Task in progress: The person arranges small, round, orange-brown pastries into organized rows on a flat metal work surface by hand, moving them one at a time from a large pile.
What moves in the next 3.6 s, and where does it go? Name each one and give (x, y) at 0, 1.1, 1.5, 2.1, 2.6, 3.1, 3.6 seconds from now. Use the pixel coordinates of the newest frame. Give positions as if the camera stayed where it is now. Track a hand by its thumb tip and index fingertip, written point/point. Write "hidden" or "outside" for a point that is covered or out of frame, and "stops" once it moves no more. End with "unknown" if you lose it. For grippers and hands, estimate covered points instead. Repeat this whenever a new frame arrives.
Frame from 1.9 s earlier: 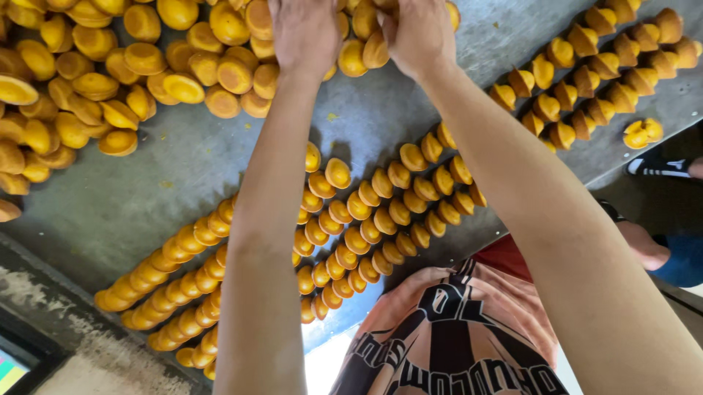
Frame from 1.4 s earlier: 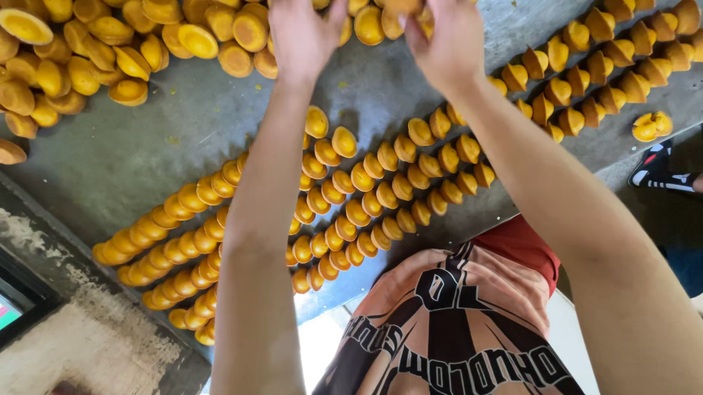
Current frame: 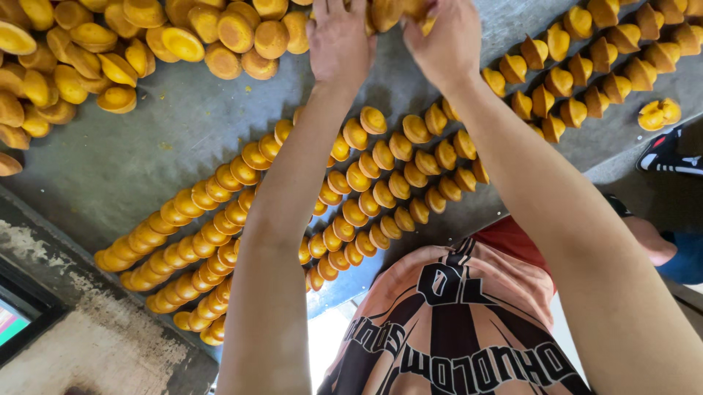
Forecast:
round orange-brown pastry: (384, 12) (400, 110) (400, 110) (400, 110) (400, 110) (400, 110) hidden
round orange-brown pastry: (417, 9) (409, 102) (409, 102) (409, 102) hidden hidden hidden
round orange-brown pastry: hidden (380, 22) (386, 23) (427, 65) (425, 82) (426, 92) hidden
round orange-brown pastry: hidden (421, 23) (432, 22) (457, 42) (443, 66) (446, 76) hidden
left hand: (367, 41)/outside (387, 110)/(376, 59) (394, 40)/(384, 10) (432, 79)/(420, 44) (436, 95)/(423, 58) unknown
right hand: (405, 31)/(415, 19) (412, 77)/(423, 54) (434, 27)/(443, 22) (459, 60)/(466, 38) (444, 79)/(451, 52) unknown

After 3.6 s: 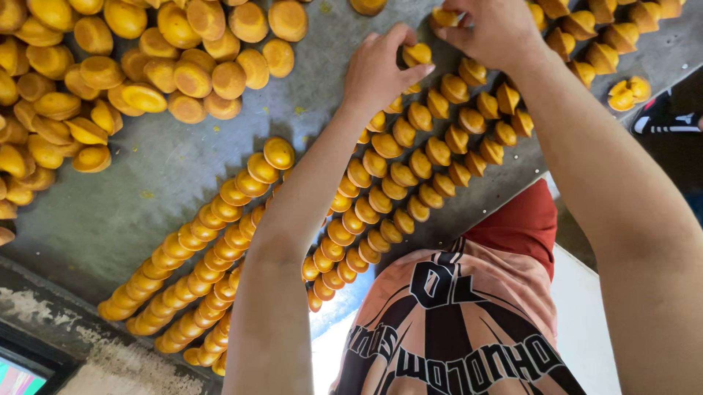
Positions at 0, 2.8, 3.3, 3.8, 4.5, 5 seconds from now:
round orange-brown pastry: hidden (439, 32) (439, 33) (433, 50) stops
round orange-brown pastry: hidden hidden (464, 12) (452, 32) stops
round orange-brown pastry: hidden hidden hidden (223, 77) (229, 96) (285, 135)
round orange-brown pastry: hidden (272, 65) (272, 65) (272, 65) (306, 71) (295, 125)
left hand: (430, 67)/(411, 42) (436, 52)/(430, 18) (441, 49)/outside (244, 92)/(212, 55) (255, 103)/(223, 73) (300, 149)/(279, 121)

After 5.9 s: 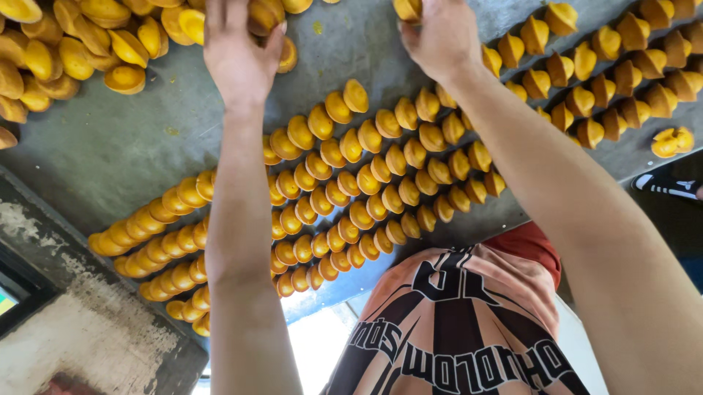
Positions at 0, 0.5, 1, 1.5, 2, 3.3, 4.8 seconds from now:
round orange-brown pastry: (408, 8) (396, 61) (392, 83) (392, 83) hidden hidden hidden
round orange-brown pastry: (263, 16) (371, 86) (374, 92) (374, 92) hidden hidden hidden
round orange-brown pastry: (286, 55) (286, 55) (286, 55) (279, 54) (416, 48) (442, 44) (442, 44)
round orange-brown pastry: hidden hidden outside outside (448, 24) (435, 51) hidden
round orange-brown pastry: hidden hidden hidden hidden hidden outside (471, 25)
round orange-brown pastry: hidden hidden hidden hidden hidden outside (494, 6)
left hand: (281, 36)/outside (380, 100)/(363, 73) (298, 75)/(276, 37) (307, 71)/(276, 38) (426, 66)/(408, 33) (422, 22)/outside outside
right hand: (402, 26)/(410, 2) (395, 81)/(392, 51) (357, 33)/outside (351, 9)/outside (444, 38)/(461, 11) outside unknown

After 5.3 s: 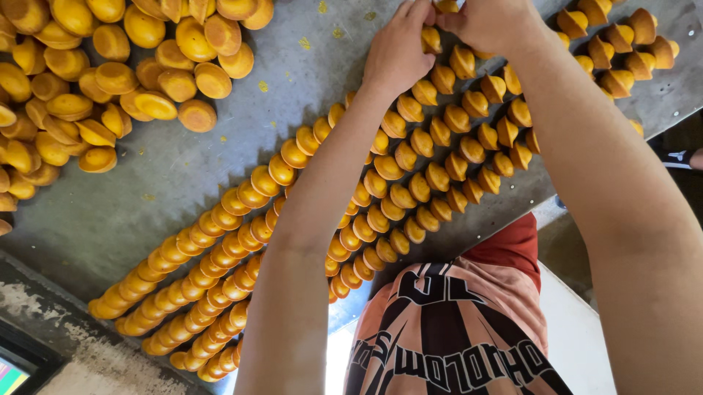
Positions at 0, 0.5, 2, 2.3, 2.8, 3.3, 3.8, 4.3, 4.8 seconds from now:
round orange-brown pastry: (3, 226) (3, 226) (3, 226) (3, 226) (3, 226) (3, 226) (3, 226) (83, 234) (105, 244)
round orange-brown pastry: (431, 41) (415, 50) hidden hidden hidden hidden hidden hidden hidden
round orange-brown pastry: (446, 5) (428, 33) hidden hidden hidden hidden hidden hidden hidden
round orange-brown pastry: hidden hidden hidden hidden hidden hidden (36, 171) (14, 158) (85, 248)
left hand: (431, 55)/(429, 20) (384, 87)/(352, 33) (283, 317)/(251, 318) (275, 323)/(245, 320) (184, 335)/(164, 332) (172, 307)/(148, 302) (86, 228)/(33, 230) (87, 226)/(75, 226) (105, 246)/(94, 236)
right hand: (442, 20)/(453, 9) outside (537, 251)/(537, 247) (503, 252)/(505, 245) (495, 233)/(505, 220) (350, 250)/(351, 233) (125, 229)/(83, 209) (52, 153)/(5, 123) (119, 236)/(107, 226)

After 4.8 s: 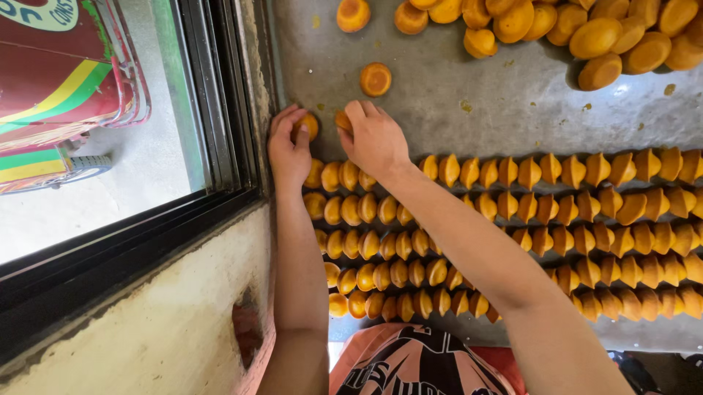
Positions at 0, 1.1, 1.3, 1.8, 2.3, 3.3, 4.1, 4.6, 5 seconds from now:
round orange-brown pastry: (306, 126) (305, 157) stops
round orange-brown pastry: (345, 121) hidden hidden (352, 174) stops
round orange-brown pastry: (376, 79) (376, 79) (376, 79) (376, 79) (376, 79) (421, 134) (402, 172) (402, 172) hidden
round orange-brown pastry: hidden (362, 26) (370, 29) (380, 107) (370, 152) hidden hidden hidden (400, 177)
round orange-brown pastry: hidden (406, 36) (425, 75) (458, 140) (401, 160) hidden hidden hidden hidden
round orange-brown pastry: hidden (422, 14) (442, 63) (448, 92) (448, 92) (449, 147) (427, 175) (427, 175) hidden
round orange-brown pastry: hidden hidden hidden hidden hidden hidden (469, 58) (467, 89) (448, 166)
round orange-brown pastry: hidden hidden hidden (530, 79) (530, 79) (530, 79) (520, 119) (516, 136) (510, 162)
left hand: (303, 127)/(305, 113) (374, 40)/(355, 14) (384, 48)/(361, 6) (381, 125)/(367, 91) (370, 171)/(365, 139) (425, 147)/(427, 112) (441, 99)/(442, 50) (463, 107)/(460, 65) (439, 184)/(452, 149)
right hand: (342, 132)/(351, 117) (404, 44)/(405, 6) (420, 98)/(420, 62) (433, 141)/(448, 116) (381, 156)/(402, 137) (438, 155)/(450, 135) unknown

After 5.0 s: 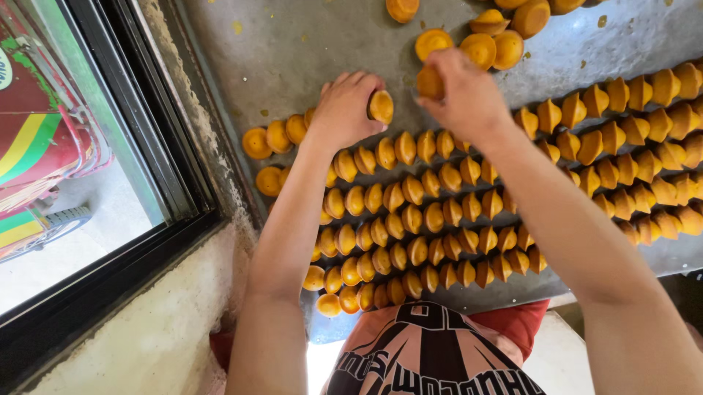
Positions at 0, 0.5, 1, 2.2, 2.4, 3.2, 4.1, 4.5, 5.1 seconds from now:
round orange-brown pastry: (380, 108) (384, 113) (377, 123) hidden hidden hidden hidden hidden hidden
round orange-brown pastry: (431, 82) (406, 106) (397, 115) hidden hidden hidden hidden hidden hidden
round orange-brown pastry: (402, 7) (402, 7) (405, 19) (430, 104) (434, 108) (397, 135) stops
round orange-brown pastry: (434, 45) (434, 45) (444, 70) (447, 92) (447, 102) (420, 120) (420, 120) (420, 120) hidden
round orange-brown pastry: (490, 22) (490, 22) (490, 22) (490, 22) (490, 22) (477, 59) (418, 112) (418, 112) hidden
round orange-brown pastry: (478, 50) (478, 50) (478, 50) (478, 50) (478, 50) (496, 103) (434, 104) (434, 104) hidden
round orange-brown pastry: (506, 49) (506, 49) (506, 49) (506, 49) (506, 49) (506, 49) (488, 66) (494, 82) (504, 107)
left hand: (379, 128)/(379, 89) (385, 135)/(385, 89) (402, 33)/outside (428, 126)/(428, 90) (428, 133)/(434, 84) (472, 78)/(471, 45) (398, 82)/(388, 30) unknown
right hand: (421, 100)/(432, 60) (404, 127)/(403, 84) (437, 84)/(436, 54) (454, 103)/(456, 85) (456, 113)/(458, 93) (473, 113)/(488, 89) (450, 101)/(480, 79) (337, 24)/outside unknown

